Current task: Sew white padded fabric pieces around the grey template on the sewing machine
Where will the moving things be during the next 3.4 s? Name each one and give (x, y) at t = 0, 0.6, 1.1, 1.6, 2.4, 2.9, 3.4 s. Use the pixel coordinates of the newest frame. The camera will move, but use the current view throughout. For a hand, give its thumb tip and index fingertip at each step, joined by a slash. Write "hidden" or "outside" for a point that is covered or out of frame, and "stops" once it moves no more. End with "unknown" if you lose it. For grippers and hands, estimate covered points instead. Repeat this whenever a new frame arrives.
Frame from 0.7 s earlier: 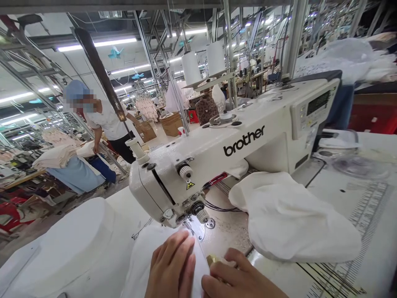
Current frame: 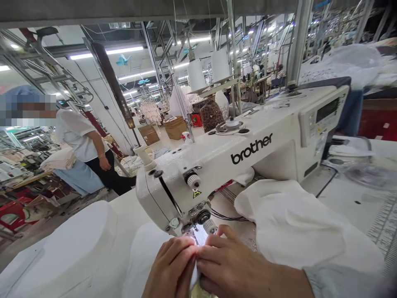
white padded fabric piece: (155, 261) (150, 260) (149, 260) (147, 265) (152, 266) (162, 267) (167, 274)
left hand: (191, 258)/(201, 247) (190, 265)/(200, 259) (190, 260)/(199, 252) (191, 264)/(200, 250) (191, 261)/(196, 246) (192, 260)/(195, 243) (190, 283)/(195, 258)
right hand: (199, 274)/(207, 274) (202, 269)/(204, 270) (208, 256)/(210, 261) (212, 247)/(202, 253) (208, 255)/(209, 259) (209, 249)/(211, 251) outside

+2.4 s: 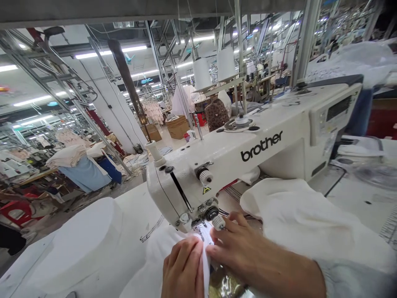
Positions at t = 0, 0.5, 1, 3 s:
white padded fabric piece: (160, 261) (170, 262) (175, 269) hidden
left hand: (198, 257)/(202, 243) (199, 257)/(201, 240) (198, 278)/(202, 255) unknown
right hand: (216, 252)/(216, 256) (216, 246)/(218, 248) outside unknown

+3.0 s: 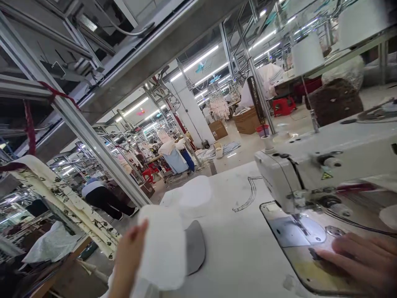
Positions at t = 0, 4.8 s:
white padded fabric piece: (161, 247) (152, 242)

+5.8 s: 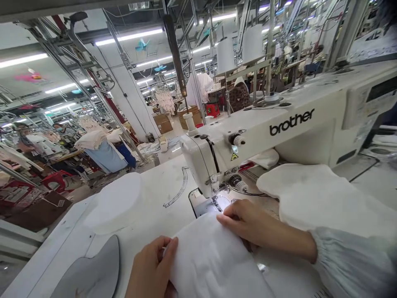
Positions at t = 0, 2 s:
white fabric piece: (211, 261) (212, 278)
left hand: (179, 237)/(177, 258) (163, 256)/(164, 257)
right hand: (217, 219)/(237, 232) (223, 228)/(225, 236)

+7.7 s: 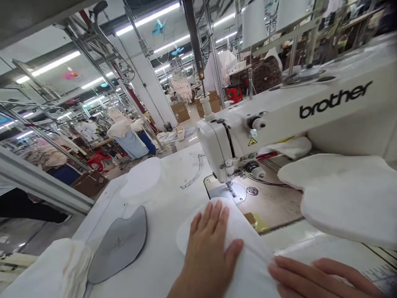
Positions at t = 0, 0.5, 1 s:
white fabric piece: (233, 252) (224, 262) (220, 260)
left hand: (233, 237)/(226, 208) (175, 249)/(177, 268) (181, 269)/(191, 281)

